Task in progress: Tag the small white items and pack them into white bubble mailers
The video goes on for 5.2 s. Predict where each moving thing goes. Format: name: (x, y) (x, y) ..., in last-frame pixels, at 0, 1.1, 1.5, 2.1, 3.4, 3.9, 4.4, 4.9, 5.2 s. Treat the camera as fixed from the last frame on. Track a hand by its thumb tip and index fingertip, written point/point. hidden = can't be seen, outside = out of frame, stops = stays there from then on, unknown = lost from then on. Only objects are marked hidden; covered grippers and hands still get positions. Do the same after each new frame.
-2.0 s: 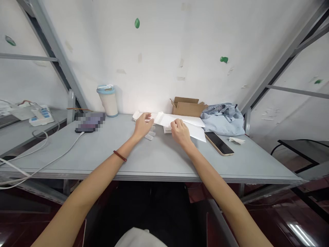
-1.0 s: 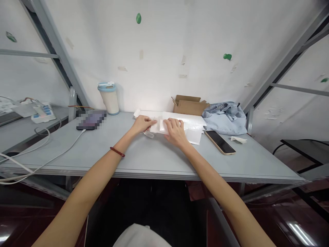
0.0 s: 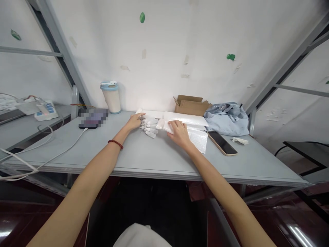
small white tagged item: hidden (142, 117) (143, 121) (143, 121) (161, 123) hidden hidden hidden hidden
left hand: (140, 122)/(146, 115) (138, 123)/(144, 116) (138, 124)/(145, 119) (138, 124)/(145, 118) (162, 121)/(158, 121) (151, 117)/(154, 119) (144, 123)/(145, 123) (146, 123)/(145, 123) (146, 119)/(144, 120)

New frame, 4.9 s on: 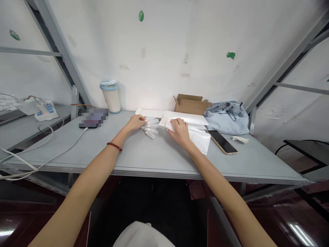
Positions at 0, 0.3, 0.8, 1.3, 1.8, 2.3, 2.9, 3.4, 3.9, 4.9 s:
small white tagged item: (149, 120) (147, 118) (160, 125) hidden hidden hidden hidden hidden hidden hidden
small white tagged item: hidden hidden hidden hidden hidden (154, 123) (160, 125) stops
left hand: (146, 122)/(145, 122) (146, 118)/(144, 119) (159, 125)/(159, 124) (160, 126)/(160, 127) (150, 121)/(152, 119) (151, 121)/(152, 121) (161, 126)/(160, 125) (159, 121)/(157, 118) (159, 126)/(157, 127) (161, 126)/(159, 123)

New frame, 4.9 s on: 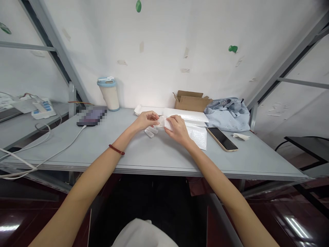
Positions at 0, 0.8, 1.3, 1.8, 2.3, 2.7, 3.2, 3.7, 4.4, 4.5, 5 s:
white bubble mailer: (183, 131) (183, 131) (182, 131) (182, 132) (181, 131) (179, 129) (176, 127) (172, 127) (179, 127) (179, 127) (185, 127)
left hand: (160, 124)/(158, 120) (160, 123)/(158, 122) (156, 119)/(154, 122) (155, 118)/(153, 116) (161, 123)/(159, 124) (162, 126)/(159, 126) (160, 126)/(159, 122) (159, 129)/(157, 126) (162, 117)/(160, 119) (160, 113)/(160, 119) (161, 124)/(166, 124)
right hand: (165, 127)/(165, 120) (165, 128)/(164, 121) (165, 127)/(164, 121) (165, 128)/(164, 121) (164, 127)/(164, 120) (161, 130)/(161, 120) (163, 131)/(164, 115) (161, 133)/(160, 116) (169, 128)/(165, 117) (170, 127)/(165, 117) (169, 123)/(166, 122)

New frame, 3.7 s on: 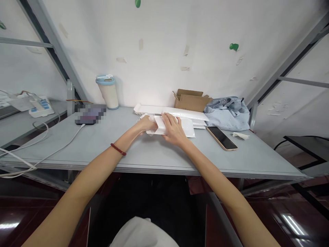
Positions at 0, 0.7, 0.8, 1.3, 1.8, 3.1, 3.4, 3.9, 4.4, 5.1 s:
white bubble mailer: (171, 126) (178, 126) (179, 126) (184, 126) (187, 108) (187, 112) stops
white bubble mailer: (152, 109) (152, 109) (152, 109) (152, 109) (152, 109) hidden (151, 109) (144, 105) (152, 107) (169, 121)
left hand: (158, 128)/(157, 125) (161, 116)/(160, 118) (160, 112)/(160, 117) (161, 123)/(165, 123) (172, 109)/(166, 111) unknown
right hand: (161, 131)/(160, 114) (168, 127)/(165, 115) (169, 126)/(165, 116) (169, 122)/(166, 120) (175, 114)/(181, 106) (190, 118)/(186, 113) (189, 118)/(186, 114) (188, 118)/(185, 114) (170, 119)/(167, 112) (167, 129)/(163, 119)

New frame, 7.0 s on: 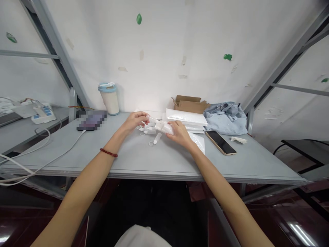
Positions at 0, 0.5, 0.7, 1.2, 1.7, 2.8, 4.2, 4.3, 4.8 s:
small white tagged item: (157, 139) (157, 139) (157, 139) (160, 131) (158, 125) hidden hidden hidden hidden
left hand: (150, 119)/(150, 119) (160, 131)/(162, 130) (159, 126)/(158, 128) (162, 134)/(160, 128) (157, 120)/(156, 118) (149, 126)/(148, 126) (147, 124)/(144, 128) (146, 122)/(143, 126) (152, 126)/(151, 129)

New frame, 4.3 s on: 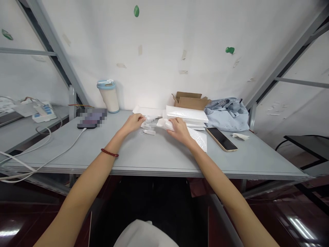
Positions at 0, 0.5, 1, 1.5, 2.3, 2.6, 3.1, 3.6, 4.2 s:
white bubble mailer: (184, 133) (181, 134) (180, 134) (179, 134) (176, 131) (176, 131) (179, 133) (184, 135) (185, 133)
left hand: (145, 119)/(143, 123) (152, 123)/(151, 126) (158, 129)/(159, 131) (161, 128)/(155, 132) (157, 126)/(156, 127) (158, 125)/(156, 129) (158, 121)/(156, 127) (162, 123)/(164, 129) (161, 128)/(167, 126)
right hand: (168, 130)/(168, 121) (166, 132)/(165, 123) (164, 133)/(162, 125) (163, 133)/(162, 124) (169, 131)/(163, 120) (169, 130)/(165, 119) (169, 130)/(165, 121) (171, 130)/(168, 127) (171, 128)/(167, 127)

